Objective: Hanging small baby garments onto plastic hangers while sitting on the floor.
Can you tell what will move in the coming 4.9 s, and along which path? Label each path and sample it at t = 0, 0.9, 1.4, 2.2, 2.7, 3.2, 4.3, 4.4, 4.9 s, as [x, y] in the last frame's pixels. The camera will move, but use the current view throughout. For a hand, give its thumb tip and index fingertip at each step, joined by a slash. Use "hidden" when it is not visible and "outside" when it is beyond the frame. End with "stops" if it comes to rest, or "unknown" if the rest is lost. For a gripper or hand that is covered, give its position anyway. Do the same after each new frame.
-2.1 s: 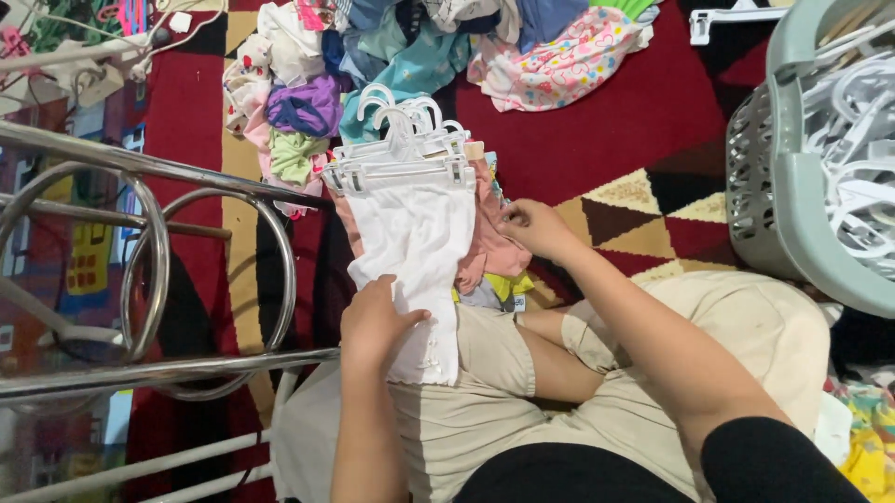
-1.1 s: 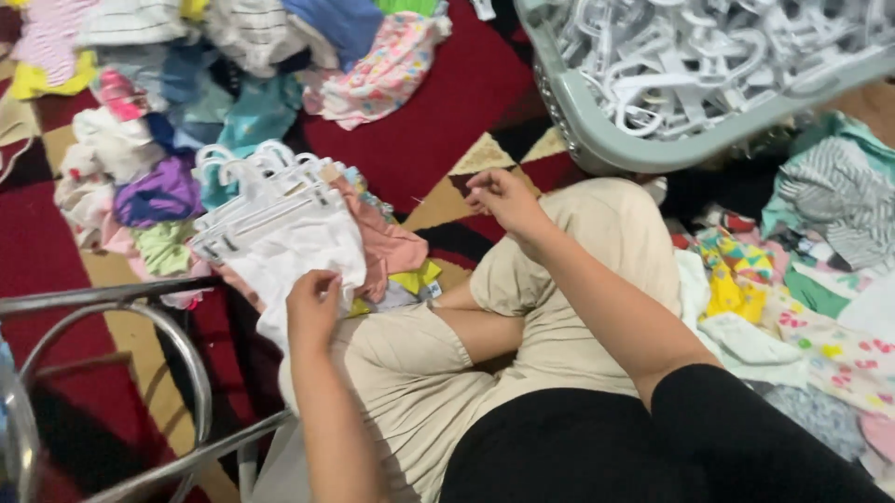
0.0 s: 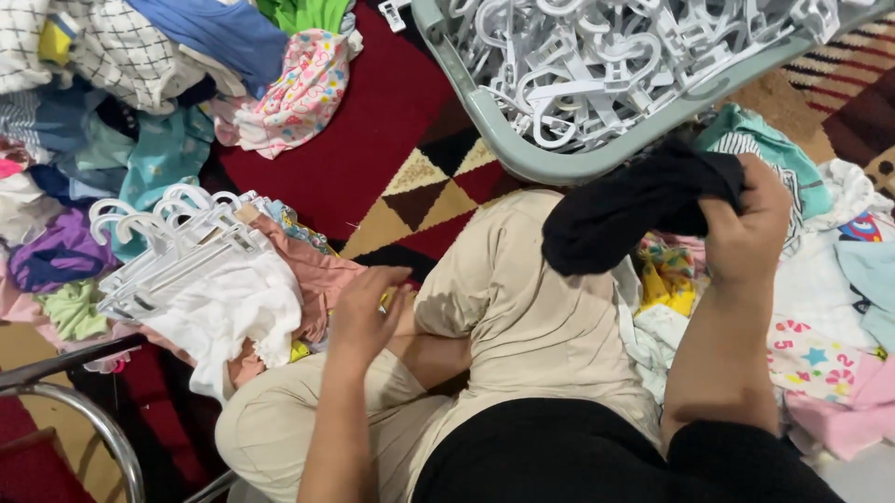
black baby leggings: [643, 203] [322, 309] [328, 286] [316, 269] [335, 255] [361, 241] [361, 232] [362, 232] [364, 261]
left hand: [405, 294]/[400, 272] [325, 298]/[323, 272] [372, 277]/[374, 259] [241, 262]/[236, 247] [299, 263]/[276, 246] [307, 276]/[288, 258] [280, 290]/[275, 281] [284, 290]/[284, 277] [308, 281]/[307, 263]
right hand: [700, 198]/[702, 180] [349, 306]/[346, 276] [536, 239]/[518, 209] [381, 219]/[361, 203] [335, 289]/[319, 240] [375, 196]/[379, 197] [404, 167]/[402, 155] [403, 165]/[401, 154] [379, 194]/[391, 187]

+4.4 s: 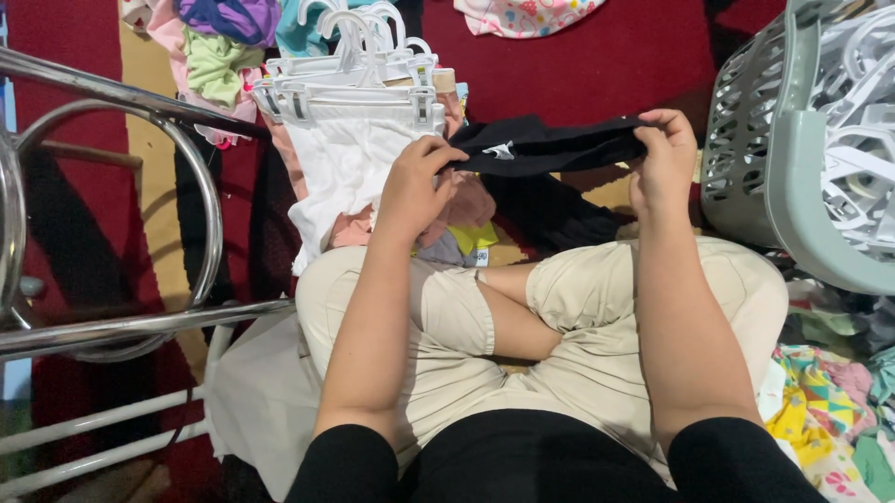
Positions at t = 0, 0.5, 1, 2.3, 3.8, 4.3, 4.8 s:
black baby leggings: [543, 168] [532, 197] [527, 175] [537, 189] [556, 228] [555, 197] [556, 219]
left hand: [452, 177]/[465, 166] [479, 184]/[492, 166] [542, 231]/[547, 208] [552, 229]/[533, 210] [513, 235]/[501, 201] [522, 226]/[519, 189] [518, 202]/[515, 189]
right hand: [637, 130]/[645, 118] [593, 143]/[606, 144] [556, 167]/[555, 156] [566, 200]/[558, 169] [598, 250]/[614, 192] [605, 192]/[597, 153] [568, 224]/[547, 175]

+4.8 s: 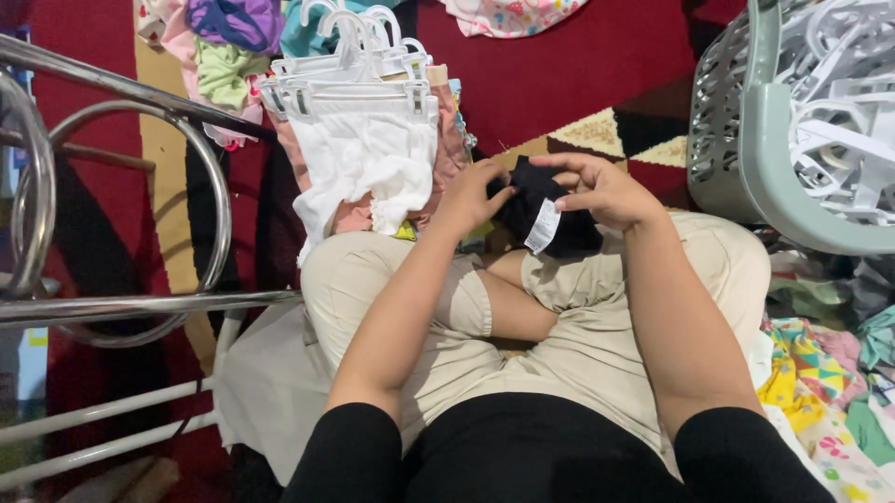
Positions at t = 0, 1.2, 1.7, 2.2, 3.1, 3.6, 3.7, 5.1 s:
black baby leggings: [548, 207] [504, 174] [541, 106] outside [596, 40] [656, 30] [657, 180] [591, 228]
left hand: [511, 194]/[508, 181] [420, 129]/[416, 126] [354, 64]/outside unknown
right hand: [559, 209]/[537, 163] [589, 174]/[576, 137] [775, 54]/[778, 7] outside outside outside outside [829, 172]/[833, 133]

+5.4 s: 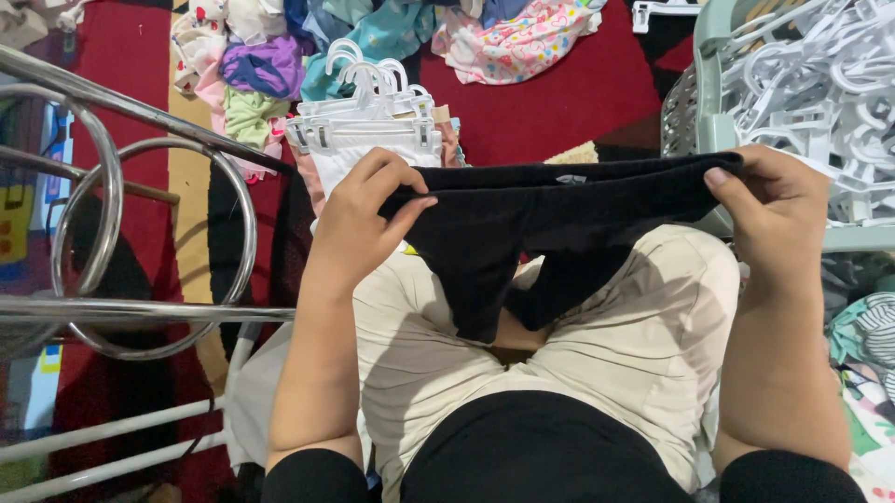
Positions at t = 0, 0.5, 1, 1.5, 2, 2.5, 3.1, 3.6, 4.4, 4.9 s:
black baby leggings: [538, 226] [539, 229] [532, 233] [530, 229] [509, 259] [505, 262] [511, 268] [522, 223] [505, 261] [511, 259]
left hand: [431, 207]/[422, 192] [422, 211]/[405, 203] [412, 207]/[393, 174] [408, 205]/[392, 191] [480, 271]/[474, 267] [475, 257]/[469, 252] [437, 217]/[438, 220] [415, 173]/[405, 167] [465, 267]/[469, 235] [463, 264]/[466, 263]
right hand: [719, 181]/[719, 167] [724, 192]/[731, 181] [726, 200]/[735, 190] [721, 189]/[729, 179] [544, 207]/[551, 200] [526, 236]/[523, 235] [597, 212]/[593, 220] [652, 147]/[642, 141] [589, 206]/[598, 196] [547, 240]/[554, 242]

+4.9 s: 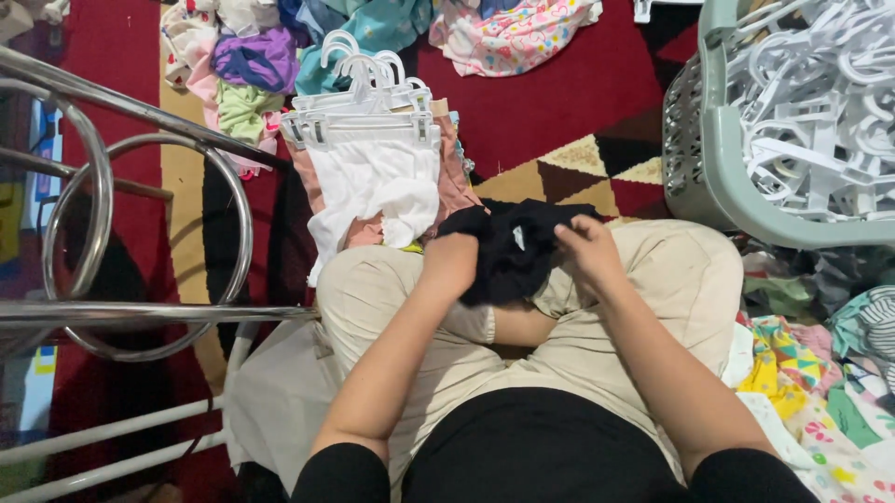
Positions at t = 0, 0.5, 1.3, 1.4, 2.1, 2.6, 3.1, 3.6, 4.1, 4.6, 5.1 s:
black baby leggings: [515, 249] [523, 199] [510, 195] [508, 196] [511, 197] [515, 203] [510, 212] [509, 215] [504, 233] stops
white plastic clip hanger: hidden hidden hidden hidden hidden hidden hidden hidden [819, 162] [777, 165] [847, 142]
left hand: [466, 254]/[468, 253] [423, 176]/[414, 154] [430, 165]/[418, 158] [430, 163]/[417, 159] [426, 159]/[420, 145] [432, 172]/[432, 164] [430, 192]/[425, 190] [428, 201]/[424, 196] [430, 221]/[422, 213] [451, 202]/[446, 193] [447, 207]/[450, 197]
right hand: [551, 229]/[558, 231] [646, 145]/[653, 145] [599, 144]/[601, 139] [598, 142]/[600, 136] [608, 143]/[610, 140] [604, 147]/[608, 148] [589, 163]/[592, 164] [581, 172]/[587, 172] [657, 188]/[657, 175] [779, 180]/[773, 164] outside

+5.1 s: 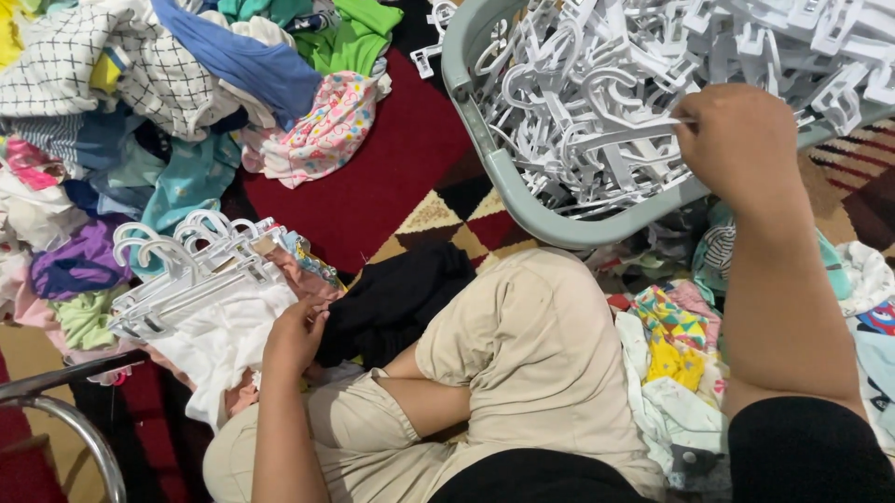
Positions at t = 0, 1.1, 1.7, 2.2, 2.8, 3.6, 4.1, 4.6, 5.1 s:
white plastic clip hanger: [632, 131] [329, 285] [319, 280] [335, 297] [357, 273] [384, 279] [444, 243] [467, 236] [473, 240]
left hand: [323, 319]/[323, 306] [295, 296]/[295, 284] [351, 299]/[330, 294] [306, 305]/[267, 286] [309, 305]/[298, 288] [356, 302]/[346, 286] [285, 331]/[275, 326] [303, 329]/[293, 328] [303, 334]/[297, 335]
right hand: [688, 132]/[686, 117] [390, 267]/[381, 249] [370, 280]/[354, 260] [394, 255]/[390, 246] [407, 217]/[404, 222] [358, 296]/[344, 282] [399, 234]/[405, 233] [420, 237]/[434, 236] [420, 241]/[436, 240]

